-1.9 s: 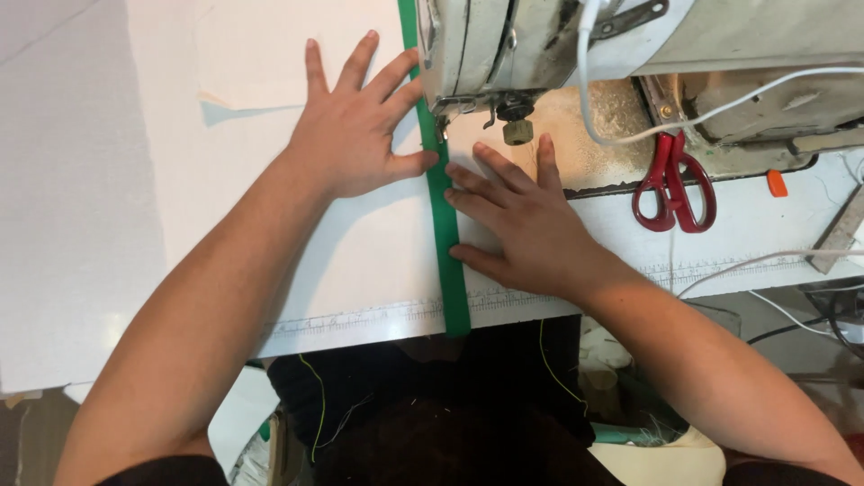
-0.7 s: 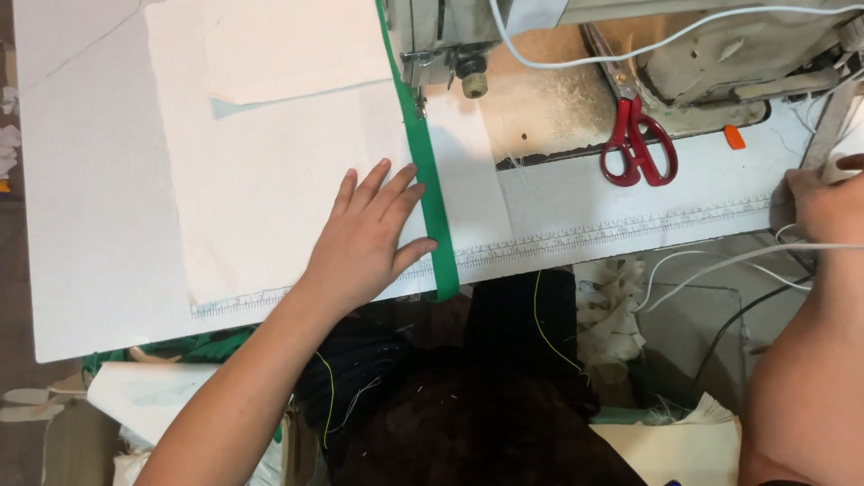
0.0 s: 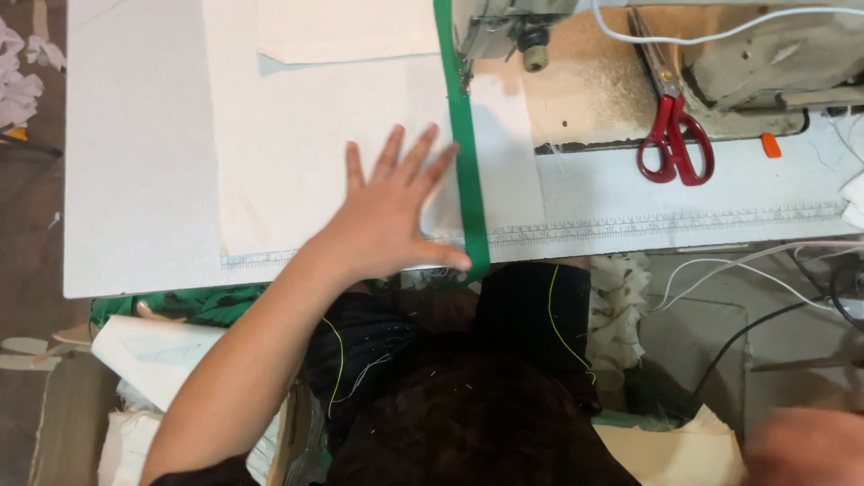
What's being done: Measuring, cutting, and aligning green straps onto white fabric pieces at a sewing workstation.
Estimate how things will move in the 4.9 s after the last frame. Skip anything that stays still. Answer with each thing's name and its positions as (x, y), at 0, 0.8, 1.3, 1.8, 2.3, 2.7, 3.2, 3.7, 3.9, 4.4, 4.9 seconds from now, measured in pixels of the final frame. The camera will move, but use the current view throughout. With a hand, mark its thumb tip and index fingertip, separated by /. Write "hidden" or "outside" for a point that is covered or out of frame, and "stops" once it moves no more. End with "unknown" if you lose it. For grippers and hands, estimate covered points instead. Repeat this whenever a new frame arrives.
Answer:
metal ruler: (683, 209) (451, 287) (455, 301) (459, 307) (461, 308) (460, 307) (460, 307) (461, 309) (459, 305) (446, 286) outside
orange tailor's chalk: (771, 144) (771, 144) (719, 156) (476, 264) (478, 263) (487, 190) (453, 168) (517, 151) (744, 156) (757, 166) (757, 166)
left hand: (465, 256)/(447, 140) (445, 250)/(439, 190) (450, 266)/(445, 205) (453, 279)/(445, 217) (454, 274)/(455, 220) (455, 273)/(457, 222) (454, 274)/(456, 224) (456, 273)/(456, 220) (457, 267)/(448, 214) (396, 221)/(384, 183) (453, 247)/(456, 194)
right hand: (772, 459)/(745, 454) (756, 151)/(798, 135) (718, 165)/(719, 156) (485, 261)/(489, 263) (486, 261)/(491, 263) (492, 193)/(496, 191) (466, 163)/(466, 170) (524, 146)/(516, 146) (757, 153)/(752, 153) (452, 370)/(455, 382) outside/(852, 191)

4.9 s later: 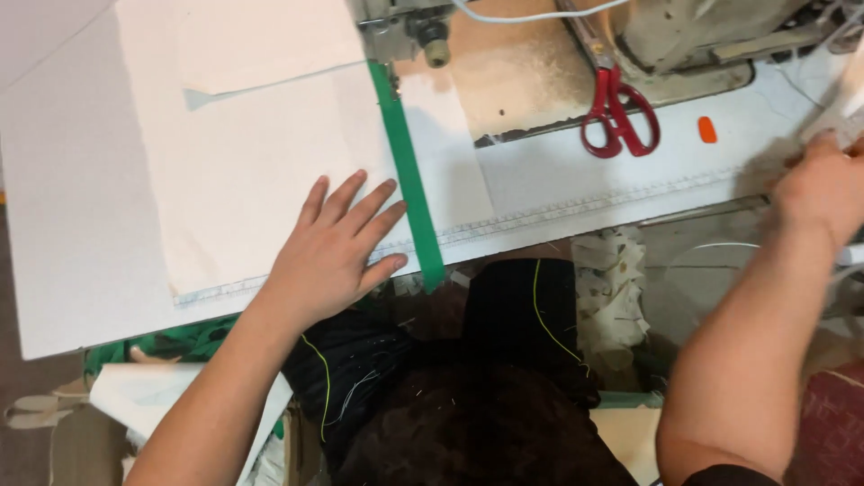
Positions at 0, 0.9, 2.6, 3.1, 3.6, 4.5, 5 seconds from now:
white fabric panel with pocket: (308, 121) (308, 121) (274, 39) (281, 60) (335, 212) (306, 197) (303, 190)
green strap: (406, 169) (406, 169) (400, 147) (395, 128) (337, 104) (408, 98) (410, 85)
metal ruler: (830, 128) (771, 161) stops
left hand: (404, 259)/(402, 205) (414, 219)/(397, 158) (393, 129)/(382, 70) (326, 0)/outside (303, 180)/(249, 142) (385, 160)/(386, 117) (381, 147)/(385, 103)
right hand: (825, 133)/(815, 141) (433, 268)/(426, 225) unknown

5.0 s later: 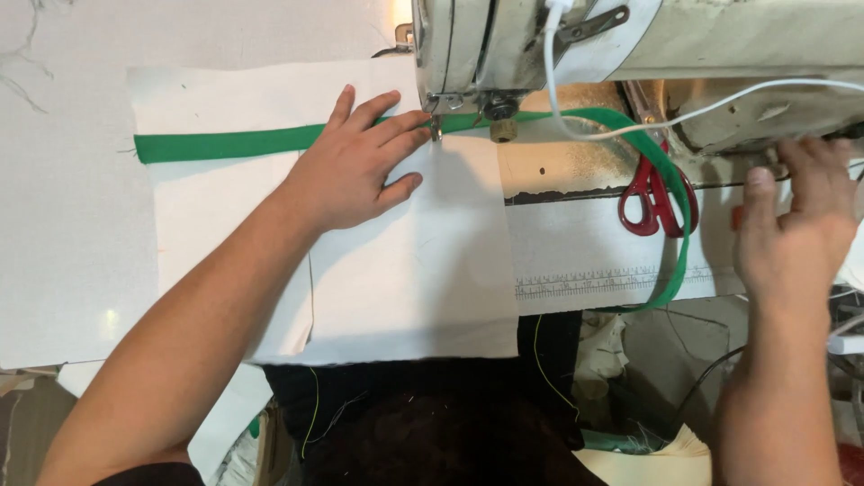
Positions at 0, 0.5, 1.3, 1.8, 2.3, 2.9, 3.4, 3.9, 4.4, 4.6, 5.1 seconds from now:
white fabric panel with pocket: (331, 216) (337, 211) (352, 227) (351, 223) (424, 235) (529, 240) (529, 222) (529, 228) (532, 230) (534, 234) (523, 227)
green strap: (459, 123) (458, 119) (415, 135) (414, 130) (390, 173) (432, 233) (435, 231) (434, 243) (436, 238) (437, 238) (434, 226)
left hand: (418, 179)/(428, 133) (410, 165)/(418, 118) (292, 140)/(327, 126) (284, 143)/(319, 120) (356, 170)/(377, 145) (435, 231)/(416, 173) (453, 288)/(433, 297) (438, 291)/(429, 306) (448, 258)/(427, 195) (452, 267)/(431, 196) (449, 255)/(427, 176)
right hand: (753, 177)/(776, 145) (655, 449)/(628, 409) (626, 296)/(683, 258) (606, 237)/(609, 215) (477, 180)/(502, 135) (490, 207)/(488, 163) (509, 272)/(509, 254) (505, 259)/(504, 251) (458, 293)/(447, 248) (459, 296)/(446, 242) (451, 278)/(441, 224)

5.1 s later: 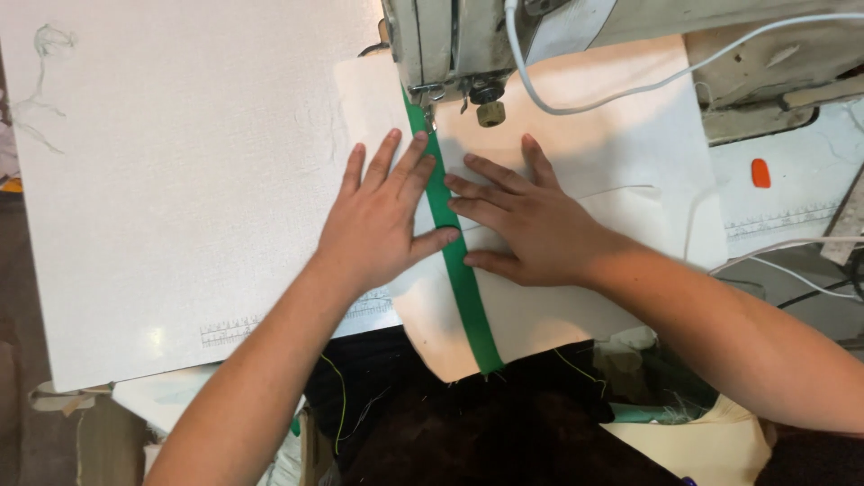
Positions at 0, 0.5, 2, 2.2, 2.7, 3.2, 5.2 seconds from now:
white fabric panel with pocket: (533, 200) (533, 165) (525, 125) (520, 124) (521, 95) (521, 90) outside
green strap: (443, 209) (441, 200) (430, 158) (430, 151) (429, 150) (422, 124) outside
left hand: (461, 236)/(431, 160) (477, 283)/(444, 219) (453, 246)/(431, 188) (457, 256)/(436, 186) (444, 210)/(422, 142) (434, 158)/(418, 97) (407, 26)/outside
right hand: (465, 259)/(450, 207) (486, 285)/(472, 239) (488, 298)/(464, 266) (484, 305)/(462, 268) (474, 256)/(454, 221) (471, 202)/(441, 163) unknown

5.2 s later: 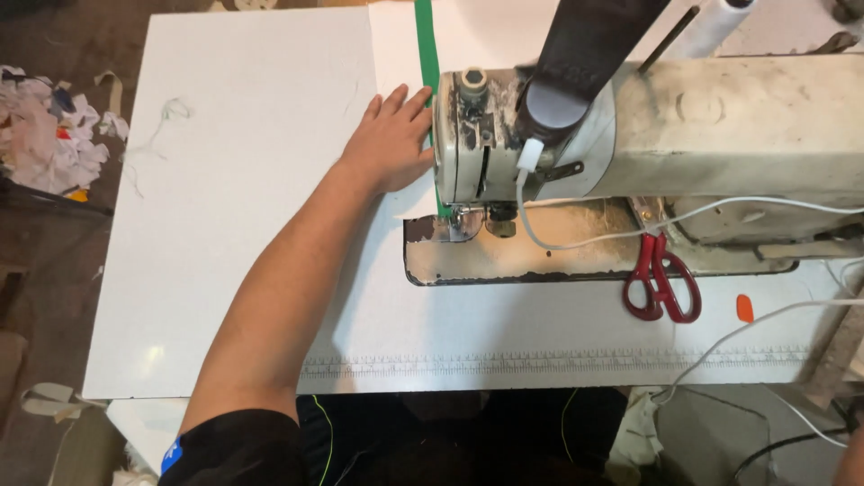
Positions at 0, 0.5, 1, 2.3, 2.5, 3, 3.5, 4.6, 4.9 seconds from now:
white fabric panel with pocket: (506, 54) (502, 57) (211, 141) (215, 315) (215, 315) (204, 305) (236, 225) (306, 262) (306, 262)
green strap: (431, 74) (429, 58) (179, 212) (238, 420) (238, 420) (221, 408) (279, 275) (374, 329) (354, 387)
red-handled scissors: (655, 257) (655, 257) (655, 257) (475, 400) (453, 389) (490, 373) (622, 293) (627, 261) (627, 261)
left hand: (445, 149)/(441, 100) (445, 155)/(445, 100) (293, 198)/(226, 192) (395, 356)/(356, 278) (398, 356)/(357, 277) (385, 328)/(337, 256) (199, 210)/(189, 254) outside outside

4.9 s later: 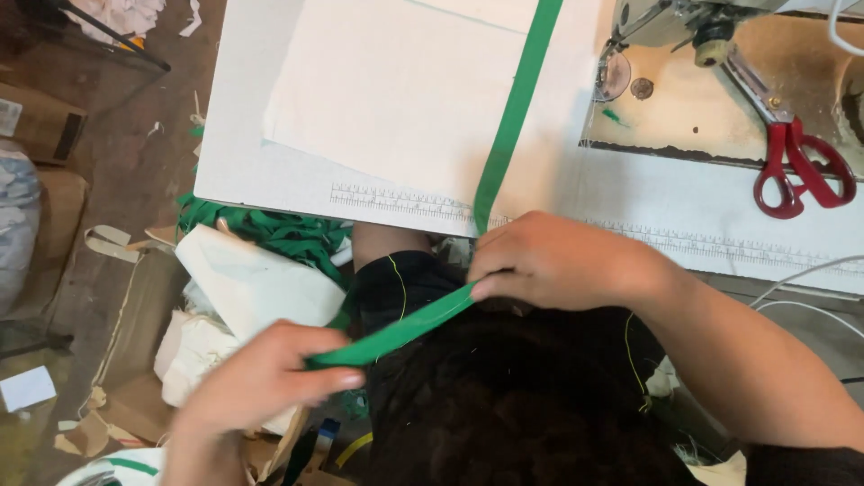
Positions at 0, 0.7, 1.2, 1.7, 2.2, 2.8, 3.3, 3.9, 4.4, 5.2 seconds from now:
green strap: (483, 209) (548, 183) (512, 150) (519, 129) (522, 124) (514, 146) stops
orange tailor's chalk: outside outside outside outside outside outside outside outside outside (506, 150)
left hand: (347, 380)/(331, 393) (235, 186)/(229, 196) outside outside outside (507, 30)/outside (502, 12)/outside (515, 126)/(510, 88) (515, 171)/(509, 111) (511, 182)/(507, 109)
right hand: (477, 298)/(481, 301) (512, 255)/(499, 271) (515, 181)/(498, 170) (521, 188)/(513, 171) (522, 195)/(511, 174) (543, 218)/(527, 216) (514, 232)/(508, 204) (513, 235)/(507, 205) outside (517, 154)/(509, 151)

